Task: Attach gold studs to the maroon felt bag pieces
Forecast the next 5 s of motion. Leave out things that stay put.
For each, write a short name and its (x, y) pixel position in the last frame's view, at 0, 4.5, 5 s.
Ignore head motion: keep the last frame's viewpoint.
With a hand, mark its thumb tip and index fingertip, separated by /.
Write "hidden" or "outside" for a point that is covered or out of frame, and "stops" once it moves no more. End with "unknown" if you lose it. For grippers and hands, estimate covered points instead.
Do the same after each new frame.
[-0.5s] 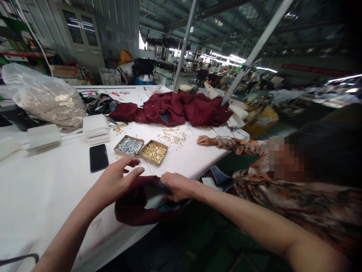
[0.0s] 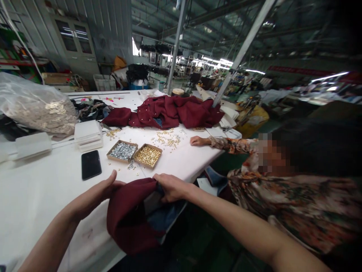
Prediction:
maroon felt bag piece with blue lining: (141, 214) (189, 206) hidden
left hand: (119, 174)/(131, 190) (164, 207)/(164, 192) (159, 164)/(157, 169)

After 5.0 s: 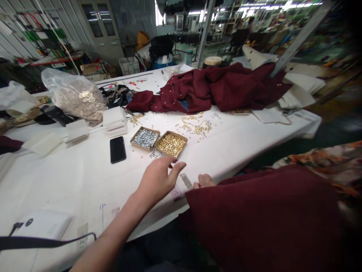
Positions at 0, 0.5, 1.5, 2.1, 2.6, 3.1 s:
maroon felt bag piece with blue lining: hidden hidden (317, 259) outside outside outside
small gold stud: hidden hidden (207, 200) (210, 222) (202, 226) hidden
left hand: (182, 161)/(180, 165) (176, 149)/(176, 148) (207, 200)/(213, 201) (205, 218)/(213, 219) (200, 225)/(210, 228) (199, 237)/(210, 240)

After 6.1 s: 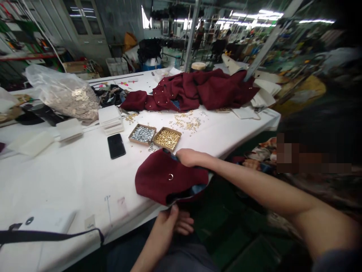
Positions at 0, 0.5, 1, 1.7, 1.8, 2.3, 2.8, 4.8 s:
maroon felt bag piece with blue lining: (170, 178) (174, 177) (181, 192) (173, 179) (175, 175) (175, 172) (170, 170) (168, 174)
left hand: (174, 200)/(188, 215) (184, 195)/(154, 154) (181, 175)/(150, 148) (182, 189)/(172, 166) (178, 178)/(171, 167) (186, 178)/(175, 162) (177, 174)/(174, 168) (192, 187)/(188, 160)
right hand: (178, 165)/(178, 163) (165, 155)/(174, 149) (153, 156)/(164, 155) (180, 154)/(191, 159) (180, 146)/(190, 150) (184, 144)/(191, 146) (183, 143)/(188, 144) (155, 163)/(156, 148)

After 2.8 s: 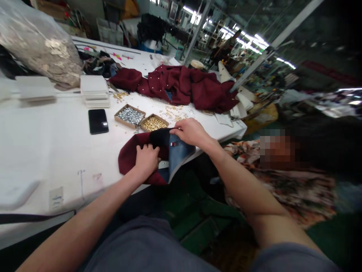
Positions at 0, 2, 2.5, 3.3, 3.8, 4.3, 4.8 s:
maroon felt bag piece with blue lining: (157, 156) (157, 157) (150, 150) (150, 152) (149, 155) (147, 157) (149, 158)
left hand: (163, 160)/(161, 155) (176, 169)/(177, 146) (121, 135)/(123, 109) (142, 140)/(132, 149) (129, 151)/(131, 152) (135, 158)/(129, 157) (135, 161)/(132, 155)
right hand: (174, 132)/(179, 135) (146, 145)/(149, 132) (144, 163)/(144, 161) (143, 153)/(145, 154) (143, 150)/(143, 151) (143, 151)/(141, 151) (142, 151)/(139, 154)

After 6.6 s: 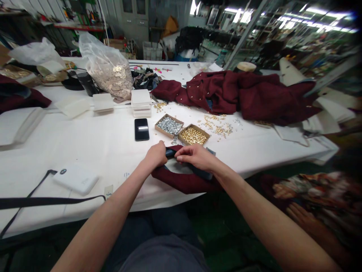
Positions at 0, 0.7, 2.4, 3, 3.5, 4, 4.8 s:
left hand: (165, 158)/(164, 148) (164, 159)/(164, 153) (163, 159)/(166, 155) stops
right hand: (178, 159)/(175, 158) (173, 160)/(173, 160) (168, 162)/(169, 159) (168, 162)/(169, 161) (174, 160)/(172, 159) (178, 159)/(178, 157) (175, 151)/(176, 150)

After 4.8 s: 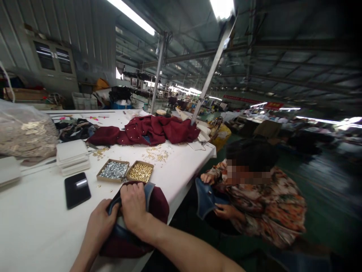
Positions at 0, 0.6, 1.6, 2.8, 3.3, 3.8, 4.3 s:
maroon felt bag piece with blue lining: (139, 219) (137, 218) (135, 222) (142, 226) (148, 227) (148, 226) (157, 236)
left hand: (116, 202)/(114, 206) (116, 207)/(116, 212) (108, 218)/(112, 212) (129, 234)/(138, 217) (136, 229)/(145, 223) (176, 246)/(168, 203) (138, 174)/(138, 174)
right hand: (123, 195)/(123, 194) (122, 200)/(123, 198) (123, 211)/(121, 207) (145, 215)/(140, 210) (148, 220)/(144, 206) (158, 214)/(154, 202) (160, 206)/(155, 199)

